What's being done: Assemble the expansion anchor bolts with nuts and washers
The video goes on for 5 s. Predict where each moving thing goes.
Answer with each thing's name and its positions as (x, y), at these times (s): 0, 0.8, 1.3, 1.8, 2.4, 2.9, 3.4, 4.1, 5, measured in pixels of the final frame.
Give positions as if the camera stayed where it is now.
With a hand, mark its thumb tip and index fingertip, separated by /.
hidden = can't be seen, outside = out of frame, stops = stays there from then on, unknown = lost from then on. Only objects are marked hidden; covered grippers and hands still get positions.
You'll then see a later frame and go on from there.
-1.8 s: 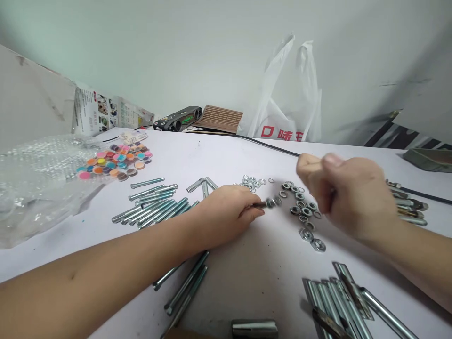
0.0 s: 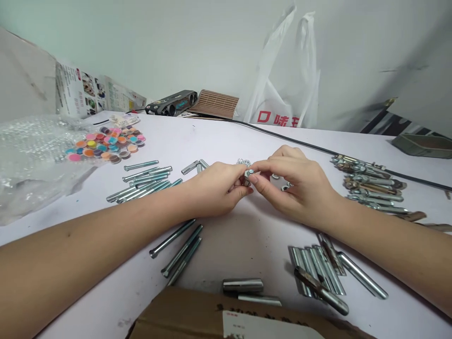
silver anchor bolt with sleeve: (246, 177) (266, 167) (324, 170) (375, 173) hidden hidden hidden hidden hidden
rusty expansion sleeve: (320, 290) (320, 290) (320, 290) (320, 290) (320, 290) (320, 290) (294, 227) (266, 157) (256, 173)
silver flared bolt: (182, 250) (182, 250) (182, 250) (182, 250) (182, 250) (182, 250) (216, 215) (254, 176) (254, 183)
silver hex nut: (249, 174) (273, 146) hidden hidden hidden hidden hidden hidden hidden
left hand: (249, 187)/(250, 188) (259, 186)/(247, 190) (248, 169)/(246, 191) (248, 167)/(246, 191) (223, 141)/(232, 183) (227, 204)/(209, 213) (188, 242)/(181, 247) (254, 184)/(243, 193) (250, 192)/(238, 197)
right hand: (254, 181)/(246, 178) (274, 150)/(275, 159) unknown

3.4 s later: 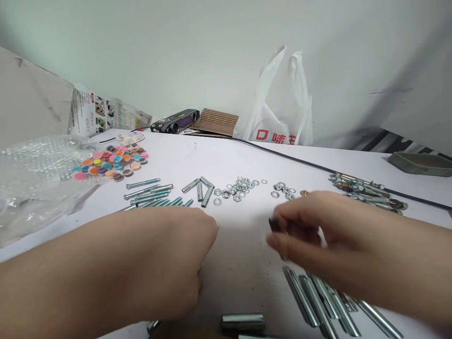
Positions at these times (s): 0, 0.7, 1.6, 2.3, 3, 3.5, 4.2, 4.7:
rusty expansion sleeve: (295, 255) (264, 181) (256, 195) (251, 199) (253, 201) (252, 202) (247, 193) (247, 192)
silver flared bolt: (216, 240) (254, 198) (254, 204) (253, 199) (253, 199) (254, 200) (248, 191) (249, 190)
flat silver washer: hidden hidden hidden (274, 195) (253, 194) (253, 200) (248, 191) (249, 190)
left hand: (187, 270)/(180, 276) (255, 207)/(244, 216) (250, 213)/(239, 219) (265, 209)/(257, 203) (263, 211)/(251, 216) (263, 211)/(250, 217) (255, 202)/(237, 207) (256, 203)/(238, 207)

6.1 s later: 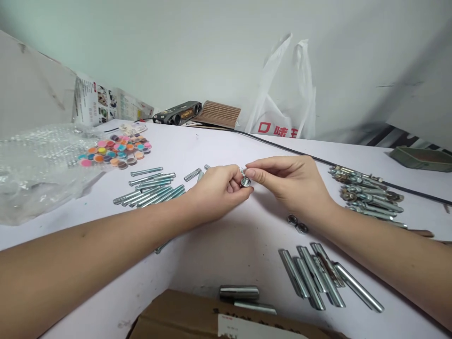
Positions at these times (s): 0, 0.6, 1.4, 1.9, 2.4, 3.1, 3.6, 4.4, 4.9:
silver flared bolt: (246, 181) (246, 180) (247, 179) (246, 179) (251, 178) (255, 179) (255, 178) (255, 177) (258, 182)
silver flared bolt: (160, 249) (160, 249) (160, 249) (160, 249) (160, 249) (160, 249) (177, 241) (205, 256) (224, 264)
flat silver washer: (246, 181) (246, 180) (247, 179) (246, 180) (252, 177) (257, 178) (257, 177) (257, 176) (260, 181)
silver hex nut: hidden hidden hidden hidden (258, 173) (266, 175) (265, 172) (266, 173) (270, 177)
left hand: (253, 189)/(239, 191) (248, 189)/(240, 192) (255, 186)/(243, 191) (255, 188)/(245, 192) (245, 189)/(242, 193) stops
right hand: (248, 173)/(248, 168) (251, 186)/(240, 181) (255, 181)/(240, 173) (252, 181)/(245, 177) (264, 178)/(253, 171) (264, 184)/(266, 176) (266, 182)/(264, 170) (271, 180)/(260, 170) (265, 189)/(272, 174)

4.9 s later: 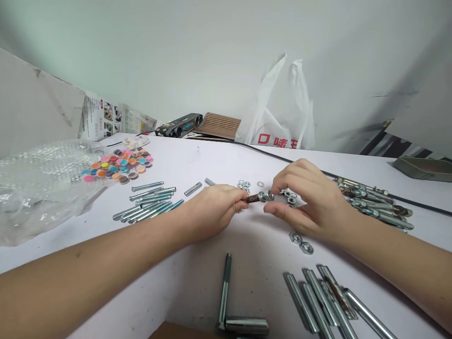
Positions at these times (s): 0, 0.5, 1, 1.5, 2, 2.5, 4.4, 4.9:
rusty expansion sleeve: (252, 199) (251, 196) (247, 185) (249, 192) (249, 191) (251, 197) hidden hidden
silver flared bolt: (258, 198) (256, 194) (252, 183) (255, 190) (254, 189) (256, 197) hidden hidden
silver flared bolt: (225, 290) (225, 290) (225, 290) (225, 290) (225, 290) (225, 290) (235, 246) (241, 194)
flat silver washer: (261, 197) (259, 193) (255, 180) (259, 188) (257, 187) (261, 197) hidden hidden
silver hex nut: (270, 195) (265, 191) (259, 178) (263, 187) (261, 185) (267, 196) hidden hidden
left hand: (244, 204)/(247, 204) (243, 202)/(245, 204) (242, 198)/(240, 205) (242, 199)/(241, 207) (241, 199)/(238, 210) (242, 201)/(245, 201) (250, 239)/(223, 240) (249, 200)/(235, 214)
right hand: (266, 207)/(273, 192) (271, 208)/(271, 194) (279, 207)/(304, 220) (277, 204)/(284, 210) (276, 198)/(268, 169) (270, 199)/(266, 192) unknown

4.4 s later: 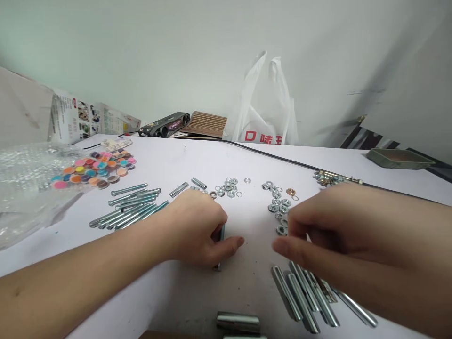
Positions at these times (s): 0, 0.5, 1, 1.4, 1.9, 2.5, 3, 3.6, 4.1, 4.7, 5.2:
silver flared bolt: (220, 245) (226, 192) (232, 200) (234, 200) (235, 200) (237, 201) (237, 198) (236, 201) stops
silver expansion sleeve: (238, 321) (238, 321) (240, 324) (249, 303) (248, 278) (245, 178) (238, 201) (237, 202) (236, 202) (236, 204) (236, 207)
flat silver washer: hidden hidden hidden hidden hidden hidden hidden hidden (243, 178) (236, 197) (236, 202)
left hand: (235, 236)/(209, 240) (232, 197)/(220, 212) (237, 206)/(218, 217) (237, 209)/(221, 217) (237, 209)/(223, 217) (238, 212)/(228, 220) (237, 215)/(227, 220) (244, 212)/(240, 209) (243, 215)/(236, 221) (244, 216)/(230, 222) (243, 217)/(231, 223)

